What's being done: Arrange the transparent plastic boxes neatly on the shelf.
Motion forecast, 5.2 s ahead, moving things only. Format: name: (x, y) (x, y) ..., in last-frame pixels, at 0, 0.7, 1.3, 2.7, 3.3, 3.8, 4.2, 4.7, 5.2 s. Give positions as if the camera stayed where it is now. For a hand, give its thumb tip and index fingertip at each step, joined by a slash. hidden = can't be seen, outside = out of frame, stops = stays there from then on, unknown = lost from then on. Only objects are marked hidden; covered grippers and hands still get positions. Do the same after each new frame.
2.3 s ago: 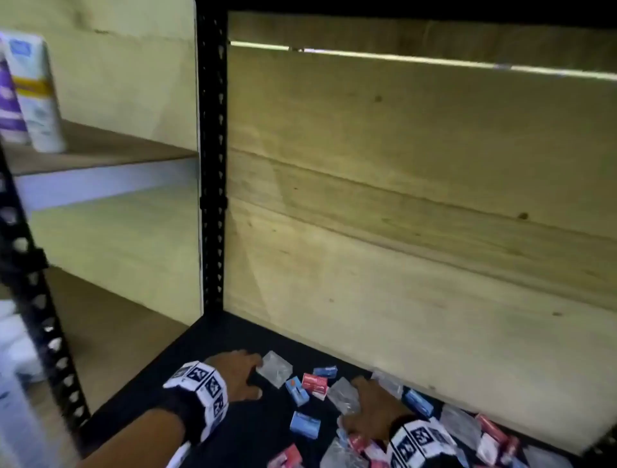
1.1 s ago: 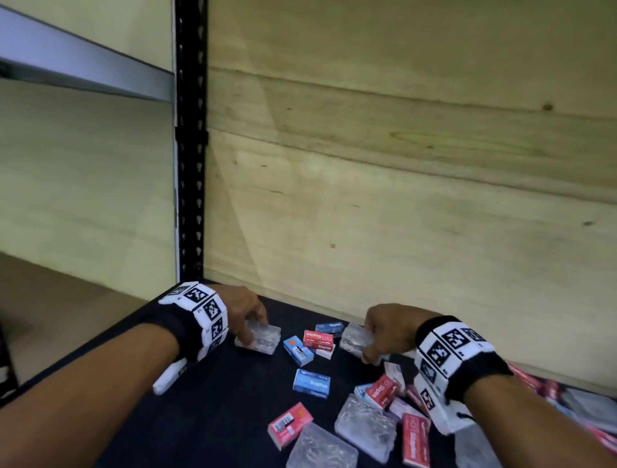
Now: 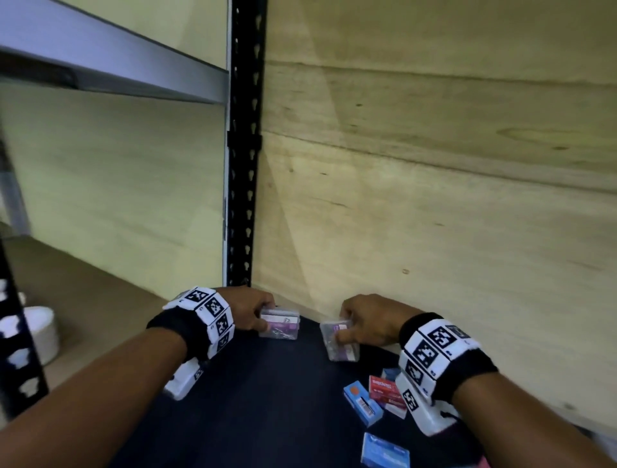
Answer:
clear plastic box with purple label: (280, 324) (269, 308) (271, 306) hidden (271, 305) stops
clear plastic box with purple label: (339, 341) (312, 326) (308, 320) stops
clear plastic box with purple label: outside outside outside outside outside outside (411, 416) (284, 350) (256, 339)
clear plastic box with purple label: (495, 397) (495, 397) (495, 397) (495, 397) (490, 405) (488, 398) (490, 384) (379, 347) (318, 350)
left hand: (270, 328)/(272, 312) (259, 305)/(263, 289) (260, 304)/(266, 289) (293, 339)/(285, 330) outside outside (405, 418)/(412, 407) (282, 327)/(284, 337) (249, 316)/(251, 327)
right hand: (334, 336)/(345, 324) (306, 329)/(320, 314) (309, 319)/(317, 307) (451, 373)/(441, 349) (515, 440)/(495, 391) (511, 422)/(494, 381) (488, 361)/(498, 379) (384, 330)/(388, 335) (321, 347)/(323, 333)

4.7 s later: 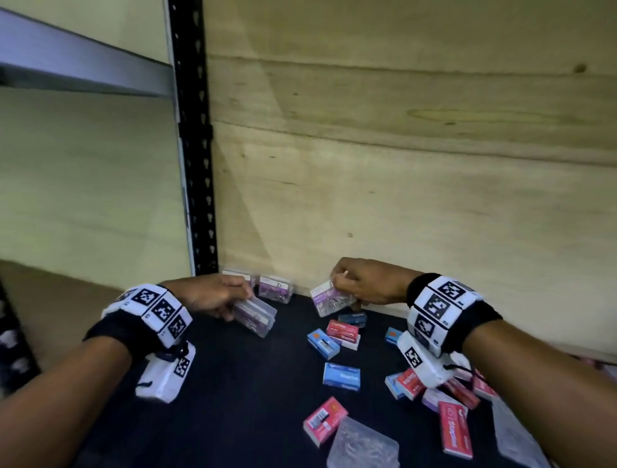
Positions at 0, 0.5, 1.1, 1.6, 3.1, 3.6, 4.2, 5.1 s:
clear plastic box with purple label: (254, 315) (229, 311) (228, 310) (227, 299) (227, 294) stops
clear plastic box with purple label: (332, 297) (282, 309) (281, 314) (275, 310) (266, 301) stops
clear plastic box with purple label: (579, 459) (579, 459) (579, 459) (579, 459) (579, 459) (579, 459) (584, 461) (610, 441)
left hand: (250, 293)/(252, 301) (219, 290)/(222, 300) (219, 311)/(221, 298) (218, 294)/(223, 284) (224, 304)/(220, 286) (382, 340)/(369, 331) outside outside
right hand: (333, 281)/(338, 287) (284, 305)/(286, 294) (283, 314)/(293, 302) (285, 309)/(294, 304) (288, 311)/(292, 290) (449, 316)/(449, 312) outside/(560, 418) (588, 432)/outside

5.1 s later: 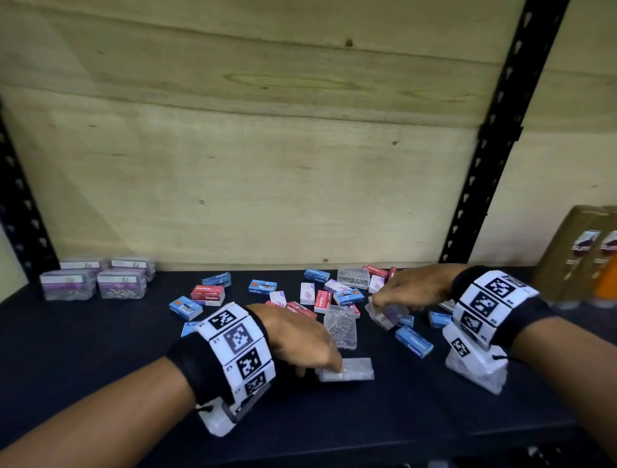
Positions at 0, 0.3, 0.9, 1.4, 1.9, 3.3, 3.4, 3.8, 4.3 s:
clear plastic box with purple label: (346, 370) (343, 362) (349, 362) (341, 356) (325, 334) (50, 306) (50, 306) (51, 305) (54, 304)
clear plastic box with purple label: (386, 313) (386, 311) (394, 308) (390, 303) (373, 299) (120, 302) (119, 303) (122, 303) (109, 303)
left hand: (346, 367)/(340, 367) (336, 351)/(323, 365) (355, 371)/(344, 357) (343, 359)/(353, 338) (323, 326)/(353, 299) (30, 307)/(29, 297) (31, 308)/(29, 295) (32, 308)/(35, 291) (36, 304)/(42, 284)
right hand: (364, 309)/(392, 323) (367, 314)/(402, 319) (393, 329)/(389, 307) (397, 322)/(389, 304) (380, 314)/(377, 302) (127, 307)/(145, 295) (124, 308)/(143, 297) (135, 303)/(151, 296) (119, 306)/(136, 294)

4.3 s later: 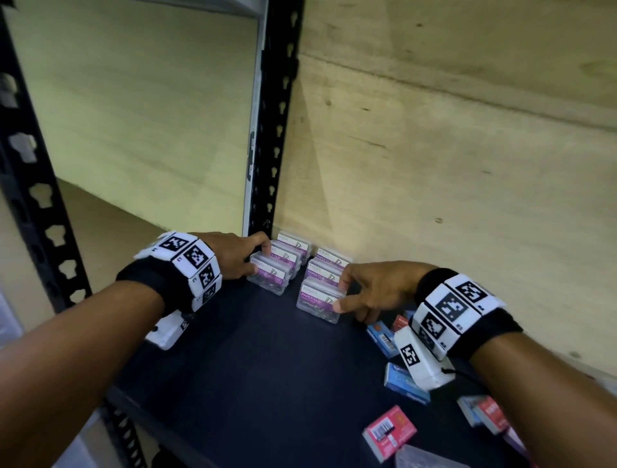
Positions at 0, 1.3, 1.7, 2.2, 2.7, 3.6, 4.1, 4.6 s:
clear plastic box with purple label: (320, 300) (313, 294) (308, 287) stops
clear plastic box with purple label: (427, 459) (427, 459) (427, 459) (427, 459) outside outside (479, 457) (365, 350)
clear plastic box with purple label: outside outside outside outside outside outside outside (499, 368)
left hand: (260, 269)/(266, 251) (271, 267)/(266, 246) (285, 278)/(277, 257) outside/(443, 437) outside outside outside (382, 370)/(380, 349)
right hand: (331, 311)/(341, 299) (332, 308)/(333, 286) (352, 315)/(349, 295) (507, 380)/(496, 360) outside outside outside/(613, 459) (514, 368)/(515, 360)

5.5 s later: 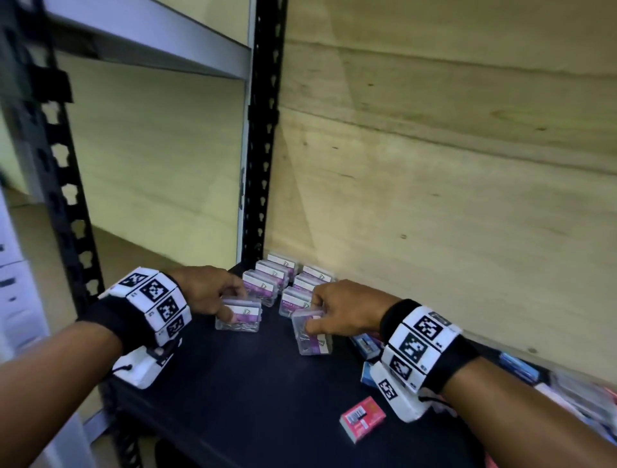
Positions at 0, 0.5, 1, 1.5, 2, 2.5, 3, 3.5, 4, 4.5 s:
clear plastic box with purple label: (312, 332) (292, 333) (292, 330) (289, 328) (285, 324) stops
left hand: (237, 320)/(243, 305) (229, 316)/(230, 292) (233, 309)/(242, 294) (234, 305)/(243, 290) (237, 302)/(245, 287) (232, 295)/(240, 274) (424, 332)/(429, 318) outside/(605, 414) (591, 405)/(592, 384) (582, 401)/(590, 381)
right hand: (303, 326)/(318, 315) (273, 325)/(299, 320) (298, 328)/(297, 312) (296, 325)/(297, 314) (293, 321)/(293, 310) (337, 327)/(337, 309) (553, 373)/(543, 356) outside outside outside

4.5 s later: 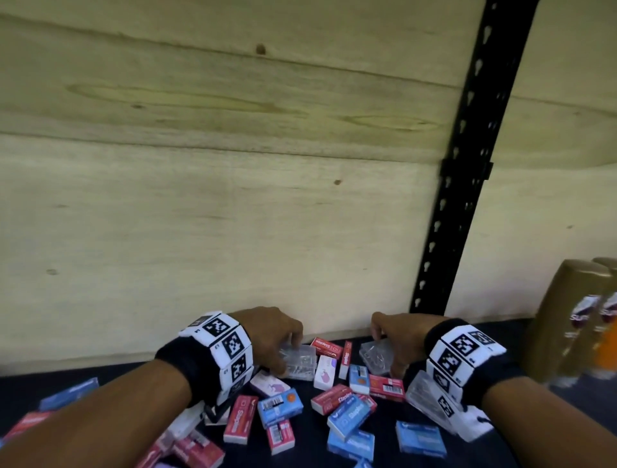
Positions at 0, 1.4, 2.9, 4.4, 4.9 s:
clear plastic box with purple label: (298, 362) (292, 343) outside outside outside
clear plastic box with purple label: (377, 356) (376, 344) outside outside outside
left hand: (286, 372)/(297, 345) (287, 343)/(288, 324) outside outside outside
right hand: (397, 379)/(380, 339) (386, 351)/(388, 336) outside outside outside

